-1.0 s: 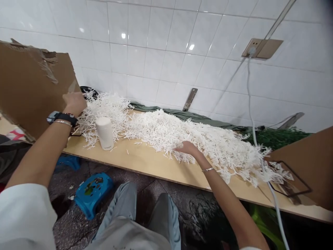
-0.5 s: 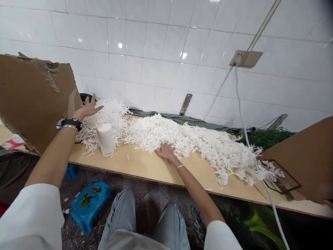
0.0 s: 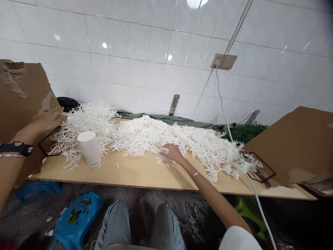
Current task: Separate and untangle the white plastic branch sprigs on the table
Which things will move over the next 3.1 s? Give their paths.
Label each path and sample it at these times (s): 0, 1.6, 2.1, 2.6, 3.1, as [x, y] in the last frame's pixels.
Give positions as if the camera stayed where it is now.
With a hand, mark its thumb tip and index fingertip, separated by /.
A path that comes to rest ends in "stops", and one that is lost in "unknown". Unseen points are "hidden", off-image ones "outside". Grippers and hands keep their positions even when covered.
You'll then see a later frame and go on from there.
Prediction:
white plastic branch sprig: hidden [162, 142] [165, 134] [163, 140] [170, 132]
right hand: [159, 152]/[162, 148] [167, 143]/[166, 136] [174, 136]/[175, 131] [167, 136]/[170, 132] [190, 121]/[192, 120]

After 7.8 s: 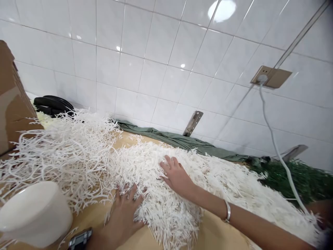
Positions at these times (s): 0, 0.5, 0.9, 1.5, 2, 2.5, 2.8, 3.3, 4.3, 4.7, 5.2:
heap of small white plastic sprigs: [159, 187] [161, 184] [161, 182] [157, 178] [165, 187] [163, 199] [163, 201] [167, 216] [166, 189] [165, 192] [160, 191]
left hand: [141, 220]/[143, 195] [144, 215]/[144, 196] [143, 216]/[151, 195] [145, 215]/[155, 200] [141, 216]/[148, 204] [154, 198]/[146, 197] [144, 201]/[142, 200] outside/[143, 217] [157, 216]/[153, 181] [153, 217]/[154, 187] outside/[158, 211]
right hand: [163, 174]/[160, 163] [158, 206]/[154, 186] [158, 185]/[156, 181] [163, 142]/[158, 146] [167, 159]/[158, 150] [158, 167]/[156, 154] [191, 225]/[181, 188] outside/[203, 236] [176, 161]/[177, 153] [182, 185]/[179, 149] [192, 193]/[185, 174]

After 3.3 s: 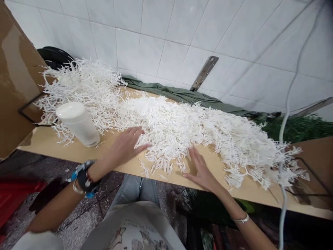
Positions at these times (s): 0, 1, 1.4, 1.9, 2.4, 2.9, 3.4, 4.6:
heap of small white plastic sprigs: [161, 132] [164, 122] [162, 123] [160, 126] [155, 126] [158, 125] [163, 128] [151, 127]
left hand: [151, 149]/[145, 134] [156, 139]/[154, 118] [153, 140]/[154, 123] [157, 152]/[157, 135] [185, 190]/[195, 178] [183, 176]/[189, 162] [175, 128]/[175, 113] [151, 154]/[156, 140]
right hand: [179, 174]/[188, 149] [175, 103]/[177, 98] [176, 119]/[179, 94] [187, 133]/[184, 120] [187, 91]/[189, 85] [171, 117]/[169, 87] [201, 128]/[199, 118] [140, 92]/[140, 85]

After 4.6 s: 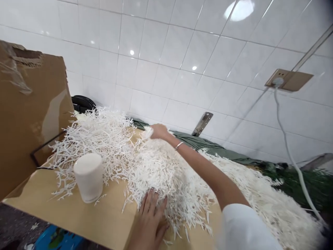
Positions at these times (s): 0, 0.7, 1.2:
heap of small white plastic sprigs: [161, 177] [172, 177] [178, 179]
left hand: [162, 219]/[168, 198] [166, 220]/[168, 200] [163, 223]/[170, 217]
right hand: [151, 138]/[151, 131] [201, 159]/[193, 136] [252, 230]/[240, 208]

